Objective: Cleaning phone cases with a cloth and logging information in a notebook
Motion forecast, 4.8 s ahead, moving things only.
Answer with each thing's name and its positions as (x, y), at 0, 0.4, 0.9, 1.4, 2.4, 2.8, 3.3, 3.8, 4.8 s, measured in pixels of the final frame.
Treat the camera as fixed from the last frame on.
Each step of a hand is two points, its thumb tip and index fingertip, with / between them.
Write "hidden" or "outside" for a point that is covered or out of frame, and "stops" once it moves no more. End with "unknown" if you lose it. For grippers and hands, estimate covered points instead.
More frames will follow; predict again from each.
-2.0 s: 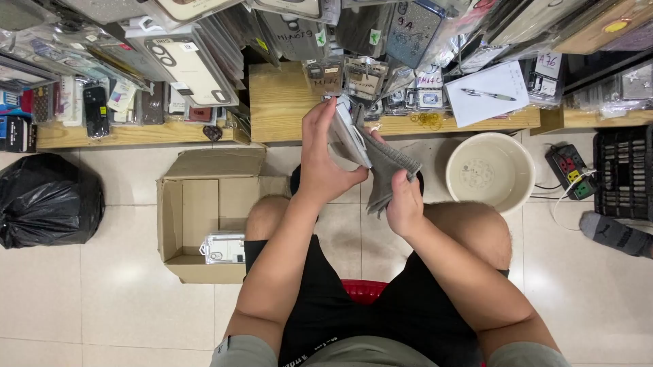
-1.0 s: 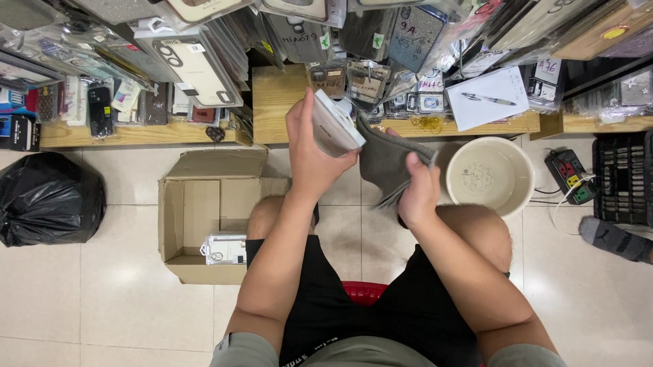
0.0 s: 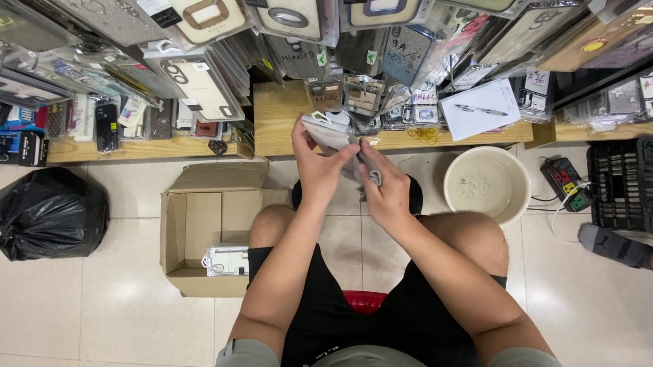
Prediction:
boxed phone case marked A78: (332, 137) (357, 172) (369, 159) (344, 147) (349, 153) (337, 153) (357, 201) (326, 161) (357, 188)
gray cleaning cloth: (367, 171) (395, 163) (405, 146) (379, 184) (381, 181) (376, 179) (359, 146) (331, 196) (359, 144)
left hand: (359, 144)/(300, 114) (347, 177)/(341, 153) (389, 200)/(356, 126) (368, 179)/(329, 113) (371, 184)/(339, 120) (362, 174)/(316, 107) (334, 151)/(366, 144) (288, 126)/(333, 114) (342, 138)/(368, 129)
right hand: (359, 163)/(360, 148) (382, 149)/(382, 138) (429, 121)/(421, 126) (389, 200)/(365, 167) (381, 185)/(360, 157) (400, 166)/(407, 175) (339, 195)/(339, 142) (317, 239)/(298, 207) (341, 186)/(341, 137)

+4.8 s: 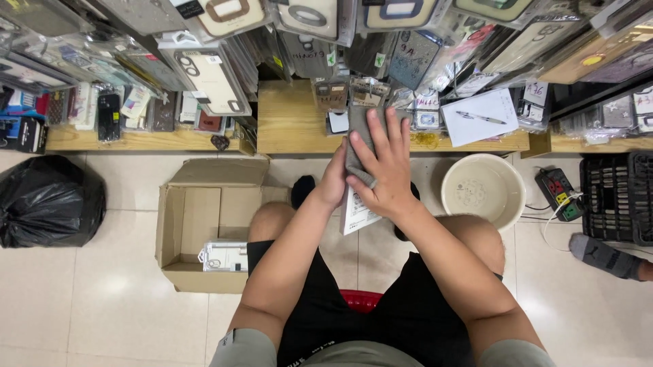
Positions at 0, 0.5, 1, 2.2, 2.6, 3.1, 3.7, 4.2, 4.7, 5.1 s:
boxed phone case marked A78: (359, 186) (354, 144) (315, 123) (323, 278) (300, 317) outside (302, 341) (264, 278) (318, 252) (309, 249)
gray cleaning cloth: (365, 141) (356, 143) (336, 164) (340, 327) (370, 364) outside (367, 324) (403, 338) (353, 331) (386, 329)
left hand: (347, 136)/(373, 129) (325, 103)/(359, 101) (278, 86)/(308, 80) (260, 247)/(335, 225) (230, 293)/(283, 237) outside/(325, 292) outside/(230, 272) (177, 269)/(245, 220) (237, 254)/(283, 211) (230, 254)/(290, 214)
right hand: (345, 181)/(348, 133) (332, 182)/(327, 142) (342, 194)/(322, 164) outside/(294, 344) (384, 359)/(352, 327) outside/(335, 346) (365, 332)/(362, 282) (427, 328)/(395, 303) outside/(320, 347) (373, 365)/(372, 320)

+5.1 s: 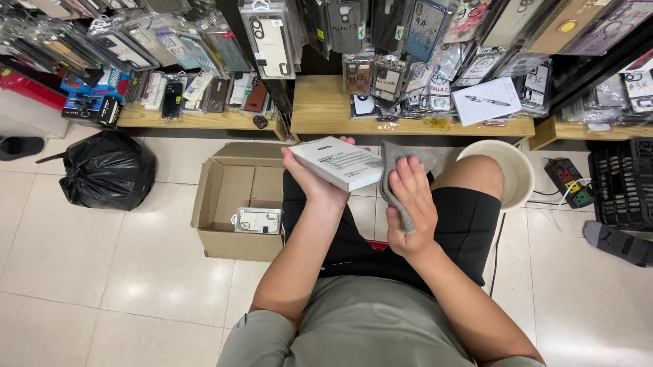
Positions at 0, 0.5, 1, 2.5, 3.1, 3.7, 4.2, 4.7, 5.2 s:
boxed phone case marked A78: (339, 163) (343, 162) (333, 161) (331, 165) (354, 162) (362, 152) (367, 169) (321, 141) (339, 163)
gray cleaning cloth: (400, 178) (374, 189) (399, 180) (380, 220) (371, 226) (391, 214) (402, 155) (394, 189) (464, 114)
left hand: (281, 148)/(323, 142) (285, 148)/(322, 140) (274, 142)/(318, 122) (283, 135)/(307, 107) (369, 144)/(304, 115) (337, 150)/(344, 131) (346, 163)/(351, 145) (294, 141)/(297, 127) (316, 155)/(322, 146)
right hand: (389, 208)/(390, 174) (355, 234)/(355, 189) (418, 168)/(406, 155) (384, 237)/(369, 218) (376, 204)/(378, 206) (409, 180)/(400, 188) (396, 166)/(398, 136) (412, 165)/(409, 172) (477, 93)/(483, 104)

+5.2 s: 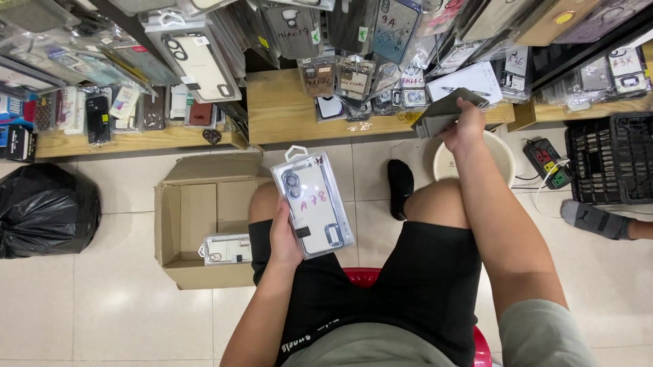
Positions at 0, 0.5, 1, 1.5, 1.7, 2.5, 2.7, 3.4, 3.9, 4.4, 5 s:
boxed phone case marked A78: (313, 204) (315, 201) (321, 206) (321, 208) (318, 211) (321, 206) (308, 185) (279, 236) (290, 229) (281, 232) (272, 247)
gray cleaning cloth: (445, 112) (430, 105) (434, 57) (432, 72) stops
white lined notebook: (465, 84) (465, 84) (465, 84) (465, 84) (465, 84) (473, 95) (488, 109) (533, 158) (372, 205) (350, 237) (353, 221)
ballpoint pen: (471, 91) (471, 91) (471, 91) (471, 91) (463, 93) (462, 133) (486, 143) (536, 228) (418, 237) (402, 252) (417, 224)
left hand: (286, 201)/(291, 184) (285, 203)/(295, 185) (291, 206)/(302, 190) (286, 208)/(300, 194) (282, 211)/(294, 197) (288, 206)/(304, 196) (276, 185)/(289, 173) (250, 232)/(261, 216) (268, 220)/(260, 206) (265, 227)/(248, 210) (334, 238)/(336, 208)
right hand: (460, 92)/(465, 100) (442, 97)/(443, 99) (400, 88)/(416, 61) (465, 109)/(469, 92) (460, 102)/(457, 86) (467, 110)/(469, 114) (492, 116)/(492, 122) (542, 201)/(544, 188) (398, 226)/(395, 214) (379, 252)/(369, 237) (391, 224)/(386, 210)

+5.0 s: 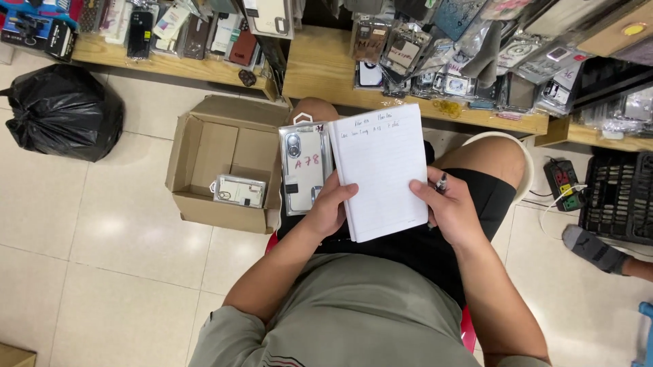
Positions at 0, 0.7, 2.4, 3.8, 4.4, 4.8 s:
white lined notebook: (380, 171) (359, 149) (387, 218) (407, 247) stops
ballpoint pen: (440, 188) (430, 200) hidden (445, 257) (439, 263) (432, 262)
left hand: (358, 183)/(363, 158) (339, 156)/(339, 135) (361, 229)/(366, 193) (382, 246)/(364, 184) (384, 252)/(378, 194) (384, 253)/(379, 195)

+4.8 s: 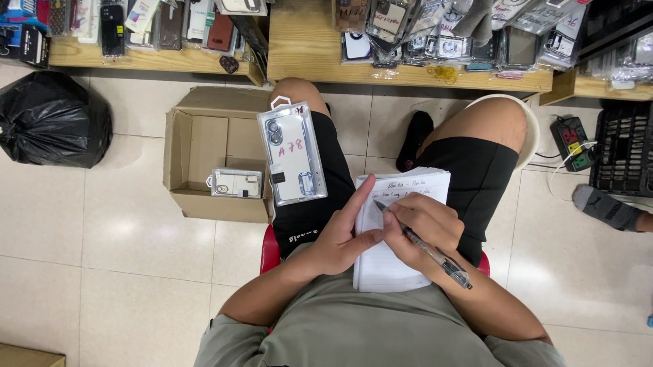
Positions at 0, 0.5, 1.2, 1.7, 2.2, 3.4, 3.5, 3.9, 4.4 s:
ballpoint pen: (423, 244) (423, 244) (428, 244) (432, 242) (430, 239) (435, 241) (436, 239) (442, 240) (446, 240)
right hand: (388, 208)/(392, 220) (386, 207)/(390, 220) (392, 207)/(396, 222) (392, 205)/(397, 222) (393, 202)/(399, 219) (398, 200)/(404, 220) (398, 199)/(405, 219) (404, 199)/(409, 217) (407, 199)/(414, 221)

